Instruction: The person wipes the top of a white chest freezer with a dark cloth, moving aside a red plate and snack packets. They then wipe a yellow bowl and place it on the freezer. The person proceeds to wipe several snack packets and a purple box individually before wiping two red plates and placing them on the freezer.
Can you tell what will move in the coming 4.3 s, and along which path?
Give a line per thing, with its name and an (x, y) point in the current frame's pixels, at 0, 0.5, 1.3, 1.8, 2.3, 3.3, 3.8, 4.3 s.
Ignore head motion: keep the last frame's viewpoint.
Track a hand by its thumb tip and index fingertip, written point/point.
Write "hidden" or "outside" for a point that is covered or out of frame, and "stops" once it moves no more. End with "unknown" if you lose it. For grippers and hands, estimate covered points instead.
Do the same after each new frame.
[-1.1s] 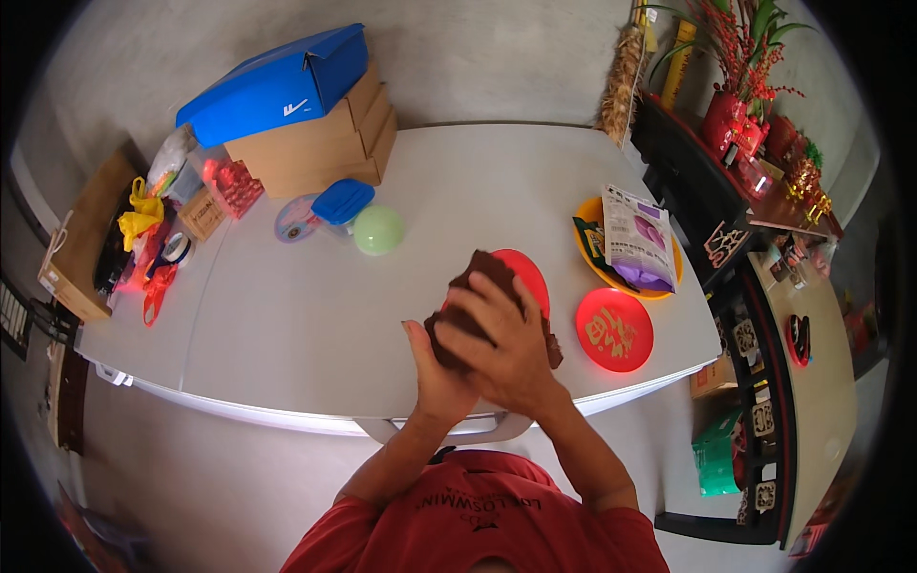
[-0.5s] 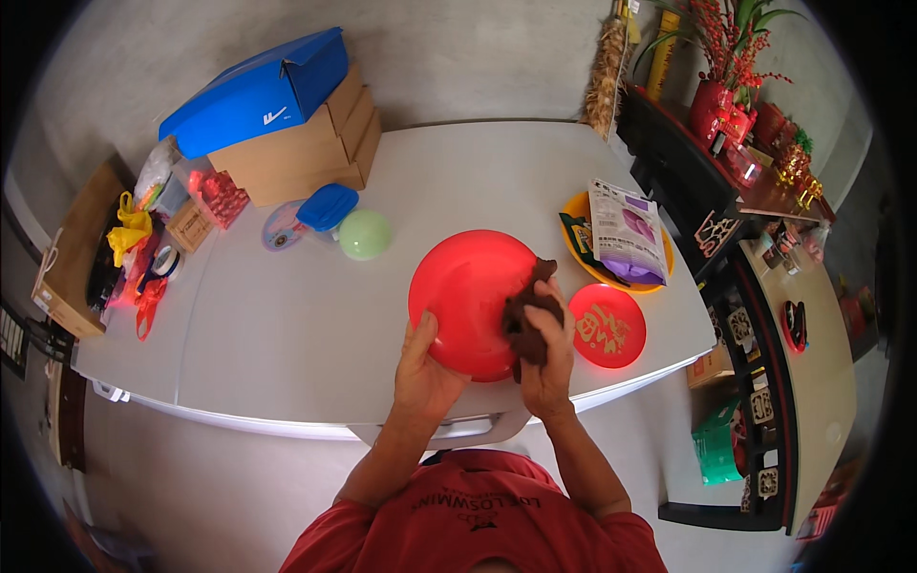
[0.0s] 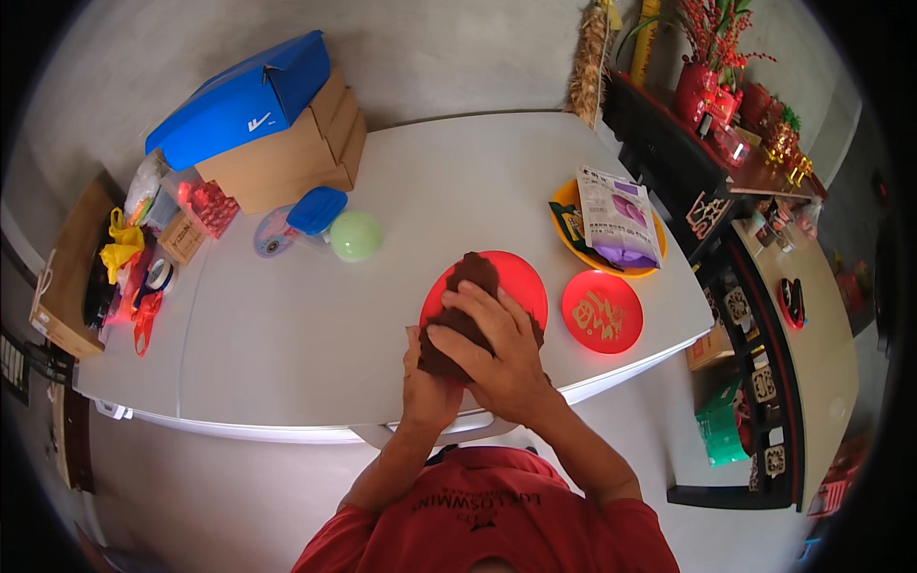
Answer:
red plate with gold character: (483, 315) (483, 348) (622, 438) (677, 525) (694, 544) (658, 556) (648, 526) (613, 462)
dark brown cloth: (467, 315) (525, 298) (641, 426) (674, 549) outside (701, 540) (632, 533) (615, 476)
left hand: (414, 327)/(445, 304) (426, 341)/(464, 323) (584, 421)/(615, 402) (655, 511)/(676, 502) (676, 521)/(675, 494) (656, 537)/(674, 523) (618, 507)/(649, 499) (577, 446)/(610, 426)
right hand: (461, 352)/(439, 330) (518, 316)/(529, 278) (619, 435)/(653, 420) (654, 553)/(677, 552) (712, 567)/(734, 556) (681, 552)/(712, 538) (618, 535)/(630, 523) (598, 490)/(617, 477)

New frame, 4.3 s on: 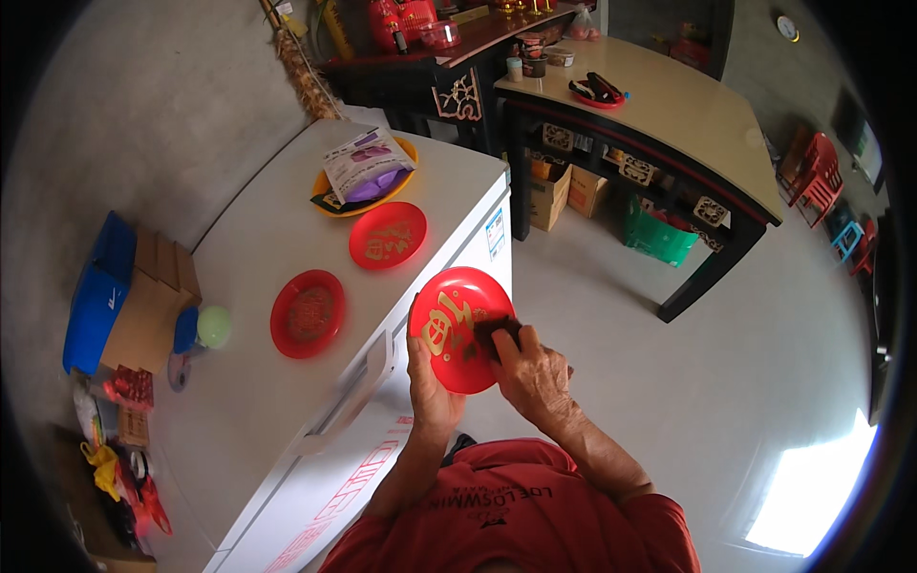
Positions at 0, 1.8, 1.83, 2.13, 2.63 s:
red plate with gold character: (461, 329) (353, 336) (355, 337) (389, 305) (386, 240)
dark brown cloth: (497, 340) (429, 389) (428, 388) (465, 351) (491, 294)
left hand: (401, 338)/(436, 305) (303, 346)/(330, 322) (306, 345)/(332, 322) (354, 318)/(360, 307) (374, 249)/(361, 251)
right hand: (497, 362)/(497, 340) (400, 355)/(407, 363) (402, 353)/(406, 362) (440, 302)/(441, 318) (474, 258)/(477, 275)

